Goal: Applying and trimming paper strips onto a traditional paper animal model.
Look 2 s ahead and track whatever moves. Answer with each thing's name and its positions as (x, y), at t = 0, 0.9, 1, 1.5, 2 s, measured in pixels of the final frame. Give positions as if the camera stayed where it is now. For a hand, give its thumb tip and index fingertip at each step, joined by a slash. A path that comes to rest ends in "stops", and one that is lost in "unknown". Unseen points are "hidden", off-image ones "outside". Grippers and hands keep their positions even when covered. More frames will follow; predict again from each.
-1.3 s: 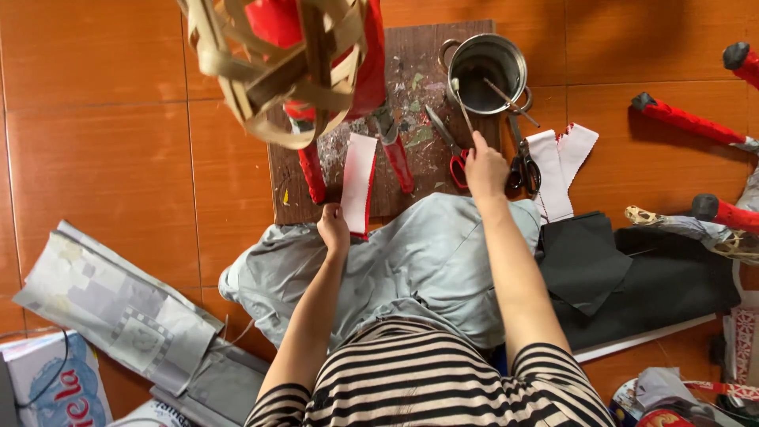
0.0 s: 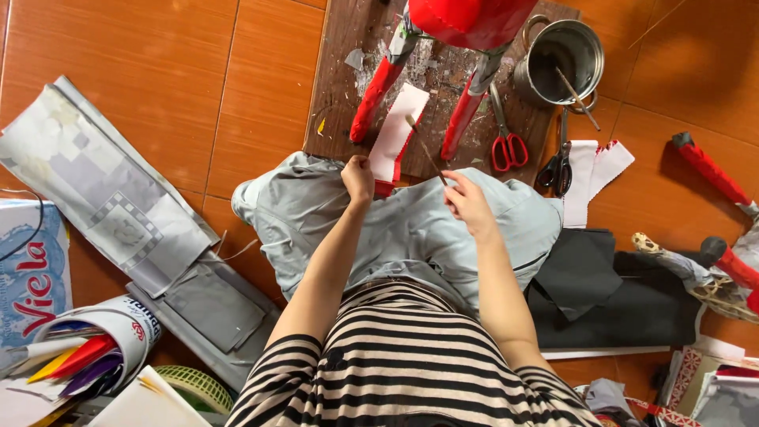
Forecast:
glue brush with thin wooden handle: (428, 152) (401, 109) (413, 116) (407, 139) (412, 185)
left hand: (366, 156)/(366, 157) (372, 164)/(368, 165) (374, 165)/(369, 166) (377, 169)/(370, 170) (381, 156)/(383, 159)
right hand: (446, 188)/(440, 173) (416, 137)/(412, 125) (419, 143)/(416, 130) (422, 175)/(418, 154) (429, 218)/(424, 203)

